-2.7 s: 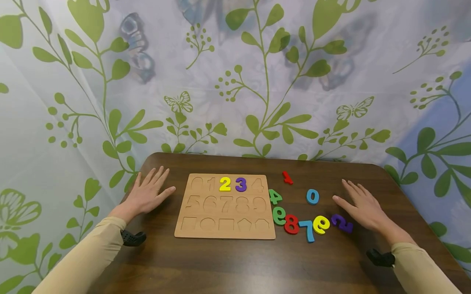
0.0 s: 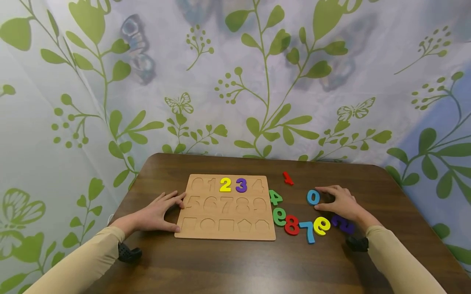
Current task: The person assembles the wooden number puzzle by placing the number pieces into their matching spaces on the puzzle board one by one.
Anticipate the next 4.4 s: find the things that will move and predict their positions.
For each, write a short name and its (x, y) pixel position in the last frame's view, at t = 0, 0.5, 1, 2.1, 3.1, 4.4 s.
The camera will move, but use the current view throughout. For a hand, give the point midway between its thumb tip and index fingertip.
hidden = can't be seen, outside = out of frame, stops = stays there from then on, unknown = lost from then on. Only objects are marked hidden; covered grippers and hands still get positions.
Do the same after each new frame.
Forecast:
blue wooden number 0: (313, 197) (313, 196) (313, 197) (313, 198) (297, 189) (210, 186)
right hand: (320, 198) (318, 198) (317, 198) (318, 199) (301, 192) (214, 188)

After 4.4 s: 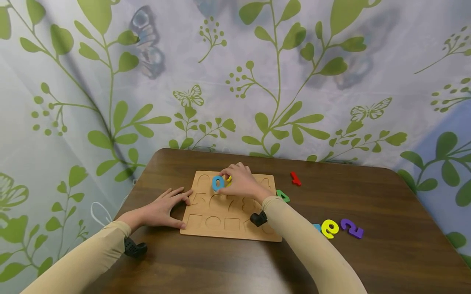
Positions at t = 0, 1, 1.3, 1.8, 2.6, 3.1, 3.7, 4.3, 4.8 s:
blue wooden number 0: (218, 183) (204, 184) stops
right hand: (221, 186) (207, 184) (207, 182) (206, 182) (232, 169) (278, 167) (305, 181) (302, 182) (300, 181)

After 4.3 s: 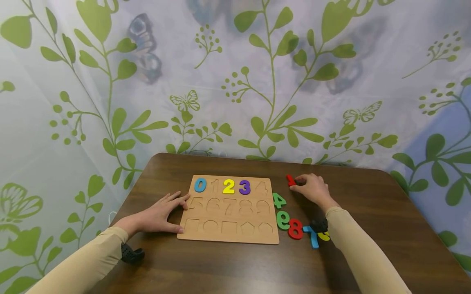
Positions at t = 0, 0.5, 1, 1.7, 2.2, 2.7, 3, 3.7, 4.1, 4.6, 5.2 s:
red wooden number 1: (291, 180) (290, 179) (292, 184) (297, 189) (299, 186) (300, 188) (300, 187) (304, 186) (301, 189) stops
right hand: (297, 184) (295, 183) (299, 184) (303, 186) (303, 188) (305, 187) (306, 188) (312, 185) (311, 186) (306, 189) (306, 191)

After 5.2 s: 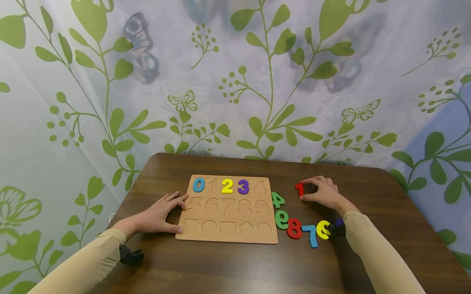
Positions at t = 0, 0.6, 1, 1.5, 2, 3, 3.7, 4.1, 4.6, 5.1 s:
red wooden number 1: (300, 189) (299, 189) (281, 178) (247, 179) (228, 181) (214, 184) stops
right hand: (305, 190) (303, 189) (285, 180) (251, 181) (231, 183) (218, 187) (217, 186) (224, 178) (266, 171) (286, 184)

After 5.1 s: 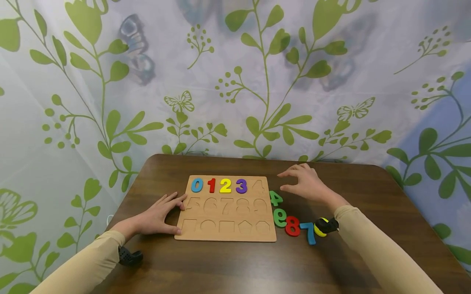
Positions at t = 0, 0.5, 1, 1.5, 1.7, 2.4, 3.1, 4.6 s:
green wooden number 4: (275, 198) (274, 198) (276, 196) (284, 194) stops
right hand: (283, 183) (278, 198) (279, 198) (287, 197) (289, 198) (290, 197) (297, 192) (288, 196)

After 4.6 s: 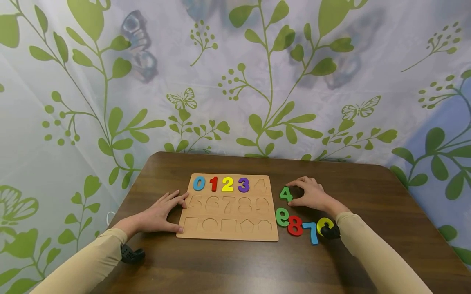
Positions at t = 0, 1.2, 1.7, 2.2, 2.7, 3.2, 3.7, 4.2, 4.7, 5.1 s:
green wooden number 4: (286, 194) (285, 194) (273, 186) (263, 185) stops
right hand: (291, 195) (290, 195) (279, 189) (268, 187) (267, 187) (265, 187) (267, 184) (291, 177) (325, 195) (343, 214)

